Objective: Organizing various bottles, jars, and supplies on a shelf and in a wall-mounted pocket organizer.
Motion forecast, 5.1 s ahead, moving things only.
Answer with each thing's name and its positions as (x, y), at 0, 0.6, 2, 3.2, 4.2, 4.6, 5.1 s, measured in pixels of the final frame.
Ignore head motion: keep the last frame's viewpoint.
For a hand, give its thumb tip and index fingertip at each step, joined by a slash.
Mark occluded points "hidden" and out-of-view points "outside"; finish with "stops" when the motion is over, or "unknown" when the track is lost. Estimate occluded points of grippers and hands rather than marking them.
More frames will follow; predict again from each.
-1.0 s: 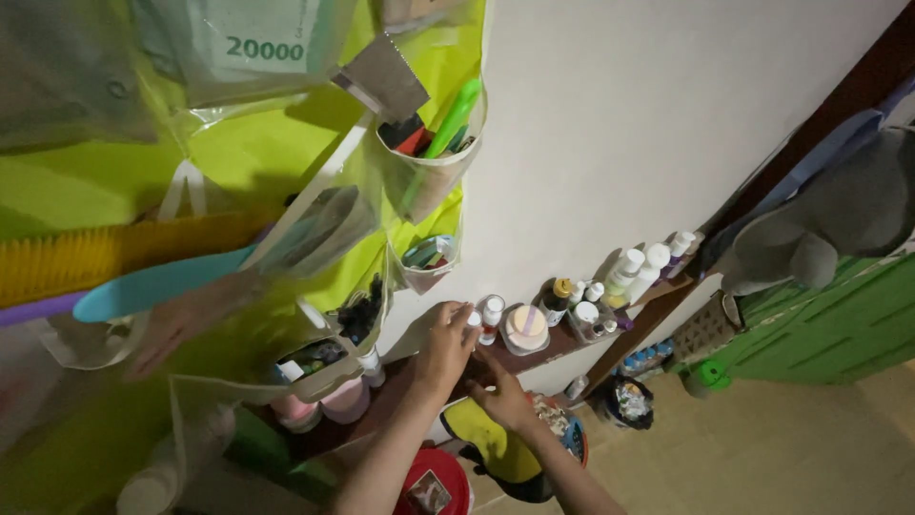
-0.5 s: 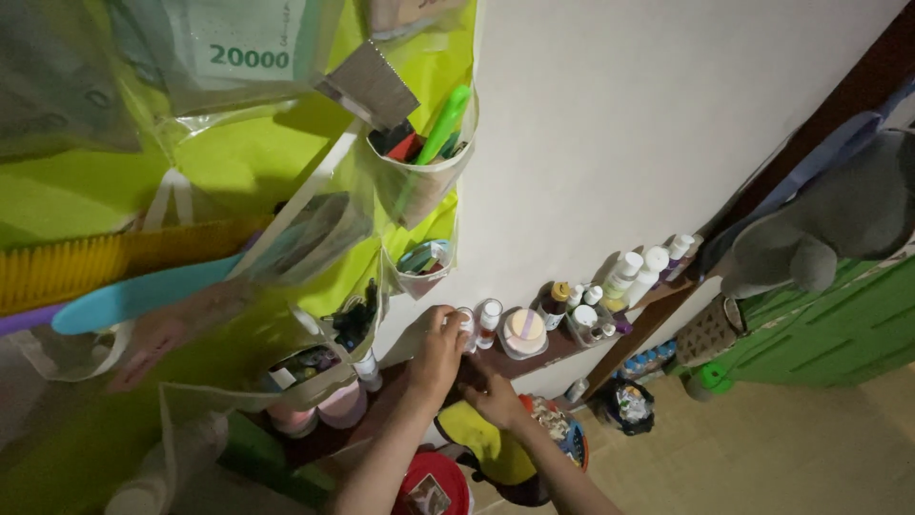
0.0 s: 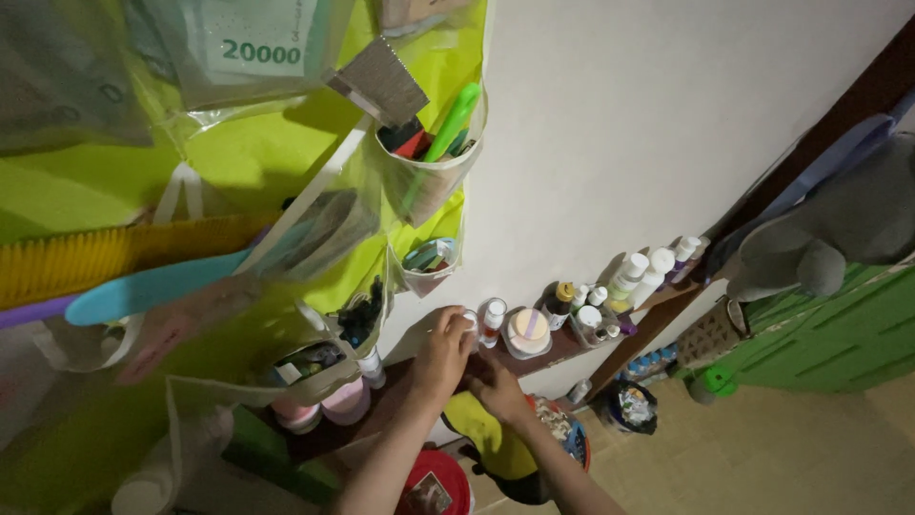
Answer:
left hand: (466, 340)/(468, 327) (468, 339)/(468, 326) (484, 323)/(486, 306) (462, 350)/(451, 350) (458, 359)/(453, 344) (464, 367)/(454, 351) (459, 371)/(450, 356)
right hand: (475, 385)/(476, 351) (465, 384)/(472, 354) (479, 374)/(494, 335) (476, 370)/(493, 328) (473, 378)/(485, 339) (474, 377)/(489, 333) (476, 379)/(494, 337)

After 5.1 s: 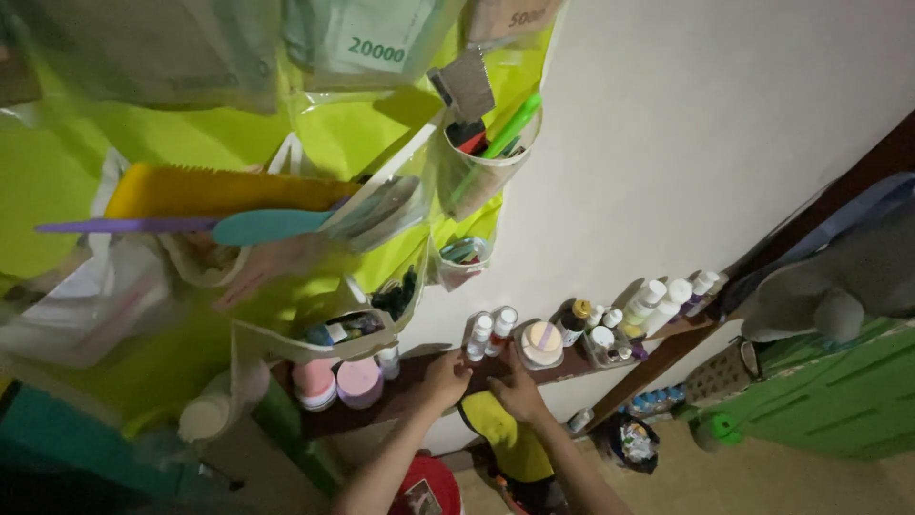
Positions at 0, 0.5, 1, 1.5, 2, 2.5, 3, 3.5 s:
small white-capped spray bottle: (389, 360) (387, 356) (385, 351) (415, 353) (452, 339) (458, 338) stops
left hand: (471, 372)/(463, 357) (395, 350)/(381, 364) (381, 370)/(361, 356) (413, 365)/(398, 354) (455, 351)/(448, 341) (458, 355)/(448, 339) (447, 372)/(447, 353) (449, 365)/(449, 347)
right hand: (488, 379)/(508, 342) (433, 407)/(429, 391) (379, 410)/(388, 366) (416, 415)/(416, 375) (468, 405)/(469, 389) (474, 403)/(473, 382) (460, 390)/(465, 356) (455, 387)/(458, 364)

